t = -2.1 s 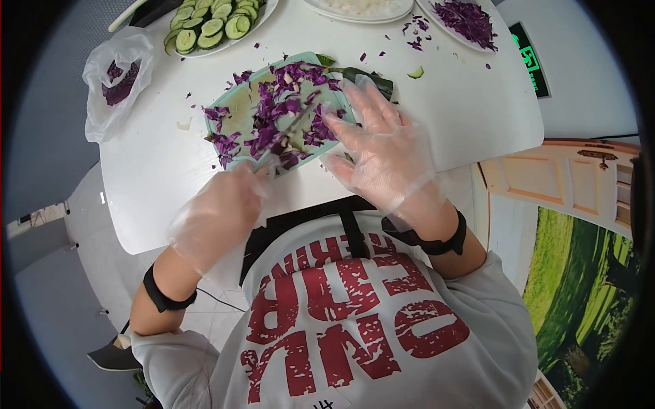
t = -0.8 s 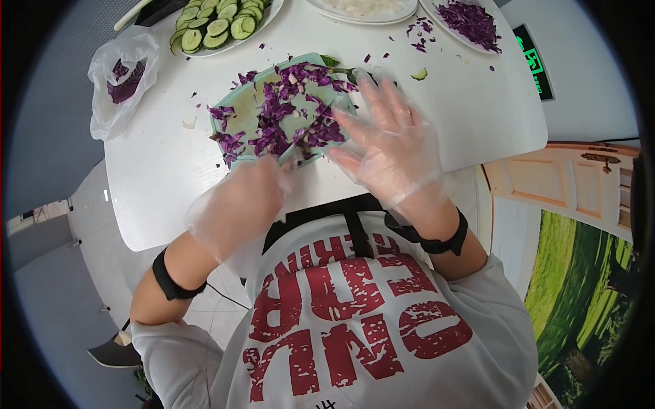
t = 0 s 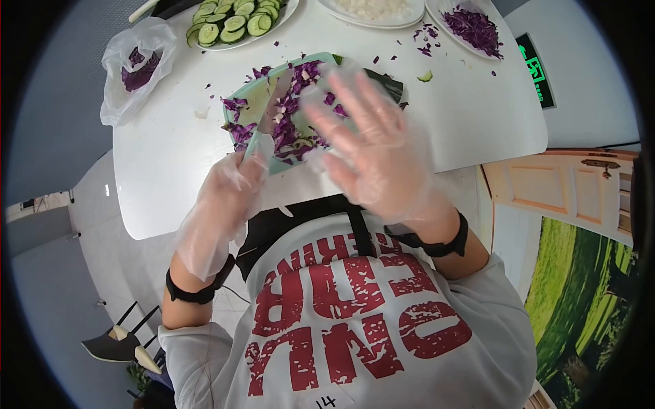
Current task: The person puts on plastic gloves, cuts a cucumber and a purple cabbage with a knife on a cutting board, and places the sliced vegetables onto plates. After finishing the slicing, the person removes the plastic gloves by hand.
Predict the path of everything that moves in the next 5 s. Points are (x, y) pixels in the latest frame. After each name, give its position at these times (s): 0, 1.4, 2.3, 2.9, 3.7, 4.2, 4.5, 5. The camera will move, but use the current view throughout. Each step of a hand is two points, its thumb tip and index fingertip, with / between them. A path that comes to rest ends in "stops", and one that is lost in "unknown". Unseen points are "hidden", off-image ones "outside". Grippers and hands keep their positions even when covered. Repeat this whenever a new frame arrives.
knife with mint green handle: (262, 128) (255, 158) (254, 153) (200, 159) (232, 153) (257, 144) (239, 155) (264, 153)
left hand: (261, 155)/(256, 179) (249, 184)/(246, 192) (245, 183)/(236, 175) (194, 180)/(203, 188) (218, 176)/(228, 190) (251, 174)/(250, 182) (225, 176)/(235, 191) (260, 188)/(262, 197)
right hand: (325, 156)/(320, 108) (325, 149)/(313, 102) (331, 133)/(325, 88) (363, 155)/(366, 99) (347, 178)/(349, 116) (331, 179)/(333, 112) (337, 172)/(335, 100) (281, 147)/(301, 77)

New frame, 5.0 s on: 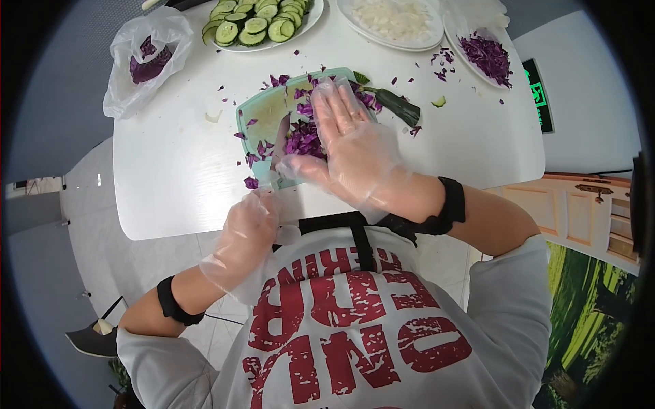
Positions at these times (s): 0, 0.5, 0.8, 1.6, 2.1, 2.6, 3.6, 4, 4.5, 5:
knife with mint green handle: (276, 164) hidden hidden hidden hidden (455, 14) (277, 77) (279, 86) (286, 110) (239, 104)
cucumber end with stem: (398, 106) (398, 106) (398, 106) (398, 106) (398, 106) (398, 106) (421, 85) (426, 90) (429, 99) (429, 99)
bunch of chopped purple cabbage: (306, 138) (309, 134) hidden hidden (487, 55) stops
bunch of chopped purple cabbage: hidden hidden hidden hidden hidden (329, 91) (329, 91) (329, 91) (331, 106) (329, 118)
left hand: (270, 200)/(270, 208) (292, 193)/(299, 204) (296, 176)/(299, 195) (485, 69)/(480, 65) (471, 58)/(464, 49) (438, 52)/(431, 39) (255, 93)/(245, 104) (254, 102)/(245, 115) (262, 127)/(246, 133) (218, 122)/(208, 133)
right hand: (297, 162)/(324, 91) (278, 146)/(307, 89) (276, 134)/(305, 86) (485, 26)/(491, 17) (506, 46)/(503, 42) (498, 36)/(494, 23) (421, 99)/(423, 81) (419, 103)/(426, 74) (359, 152)/(375, 99) (346, 151)/(359, 90)

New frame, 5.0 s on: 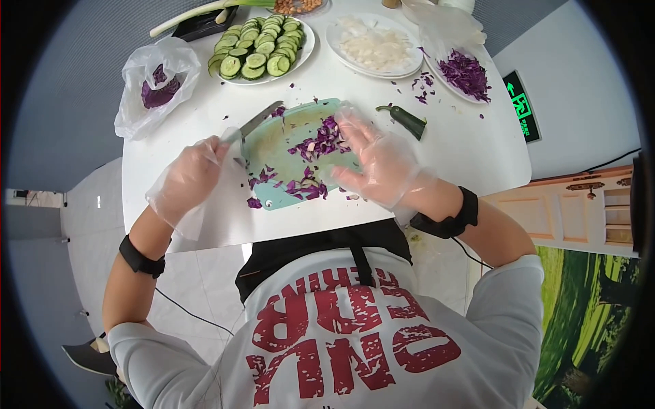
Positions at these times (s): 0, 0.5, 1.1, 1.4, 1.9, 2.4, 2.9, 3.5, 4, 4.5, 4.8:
knife with mint green handle: (243, 132) (264, 142) (259, 109) (286, 131) (285, 104) (264, 141) (228, 214) (261, 206) (248, 222) (285, 197) (250, 200)
left hand: (224, 147)/(215, 157) (244, 158)/(235, 168) (246, 124)/(239, 134) (269, 145)/(256, 155) (270, 115)/(257, 128) (250, 169)/(240, 177) (229, 246)/(232, 251) (280, 231)/(281, 236) (276, 235)/(276, 247) (307, 221)/(301, 233) (270, 219)/(272, 228)
right hand: (337, 172)/(346, 117) (327, 174)/(331, 121) (327, 151)/(339, 109) (338, 139)/(345, 102) (337, 132)/(345, 96) (360, 134)/(345, 100) (337, 123)/(335, 96) (323, 142)/(328, 110) (326, 146)/(328, 112) (330, 149)/(323, 120) (342, 126)/(324, 105)

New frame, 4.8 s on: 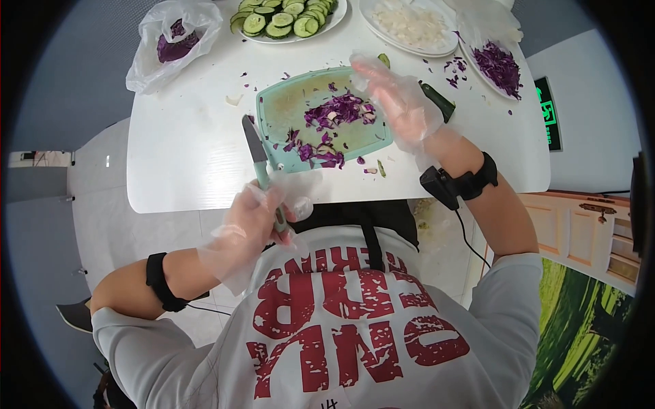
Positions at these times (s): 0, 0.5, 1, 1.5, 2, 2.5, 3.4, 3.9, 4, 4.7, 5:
knife with mint green handle: (260, 162) (307, 154) (336, 172) (354, 145) hidden hidden (394, 33) (301, 163) (298, 172) stops
bunch of chopped purple cabbage: (338, 112) (325, 123) (330, 118) (336, 113) (440, 75) (497, 62) stops
left hand: (279, 183)/(280, 194) (329, 180)/(324, 196) (345, 166)/(350, 192) (366, 140)/(356, 165) (509, 69)/(497, 84) (470, 60)/(470, 57) (366, 39)/(353, 50) (258, 177)/(249, 168) (254, 184)/(249, 173) (264, 184)/(253, 169) (264, 182)/(255, 169)
right hand: (369, 94)/(352, 70) (346, 110)/(341, 99) (311, 109)/(301, 98) (331, 84)/(319, 80) (490, 31)/(484, 22) (517, 42)/(517, 41) (513, 38)/(504, 31) (406, 70)/(402, 57) (390, 81)/(386, 68) (360, 144)/(347, 140) (356, 144)/(349, 142)

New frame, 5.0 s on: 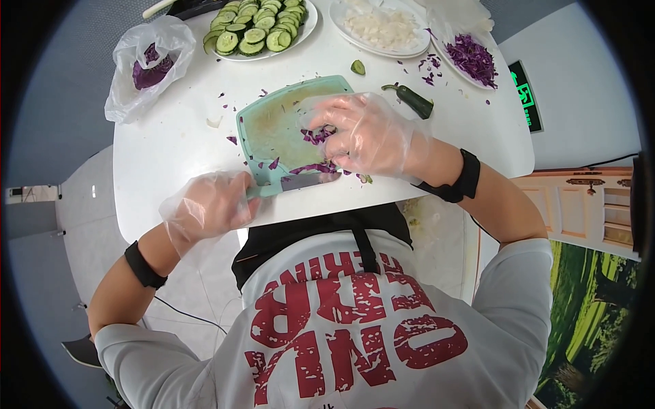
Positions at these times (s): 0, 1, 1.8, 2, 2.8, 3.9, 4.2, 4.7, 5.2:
knife with mint green handle: (285, 184) (285, 183) (283, 181) (284, 182) (285, 185) (288, 188) (289, 193) (288, 187) (288, 167)
left hand: (253, 202)/(243, 189) (255, 199)/(243, 186) (254, 198)/(243, 190) (254, 199)/(244, 190) (255, 205)/(246, 195) (259, 211)/(248, 196) (254, 213)/(248, 198) (252, 207)/(247, 195) (262, 187)/(246, 180)
right hand: (340, 154)/(332, 154) (343, 130)/(334, 126) (341, 123)/(342, 122) (336, 125)/(340, 124) (331, 127)/(339, 125) (345, 77)/(345, 66) (341, 71)/(340, 64) (334, 68)/(326, 74) (319, 89)/(299, 108)

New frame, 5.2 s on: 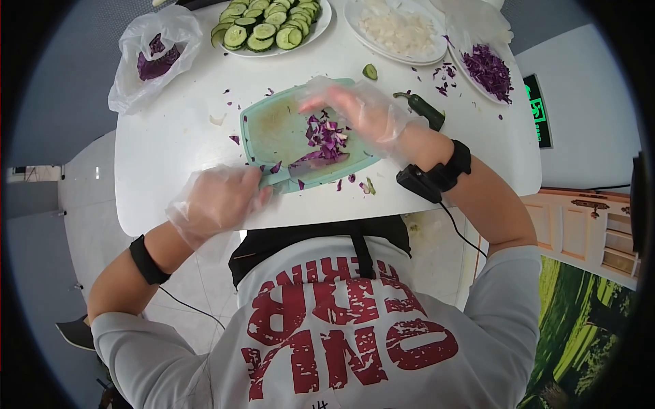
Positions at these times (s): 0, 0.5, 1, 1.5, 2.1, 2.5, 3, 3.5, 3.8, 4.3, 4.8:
knife with mint green handle: (291, 172) (287, 146) (289, 124) (453, 46) (455, 37) (456, 31) (242, 94) (246, 166) (226, 166) (221, 177) (221, 178)
small bunch of purple cabbage scraps: (325, 140) (318, 134) hidden hidden (491, 69) stops
left hand: (263, 190)/(247, 182) (261, 163)/(245, 158) (263, 140)/(248, 136) (439, 53)/(412, 44) (486, 55)/(466, 47) (435, 36)/(410, 32) (221, 126)/(207, 139) (215, 196)/(213, 213) (205, 198)/(205, 214) (203, 207)/(203, 216) (204, 207)/(209, 212)
right hand: (328, 94)/(306, 112) (317, 113)/(295, 131) (320, 109)/(309, 122) (464, 45)/(455, 46) (505, 56)/(495, 50) (497, 61)/(491, 58) (444, 132)/(447, 113) (431, 168)/(432, 150) (439, 163)/(440, 142) (472, 126)/(453, 100) (452, 134)/(440, 103)

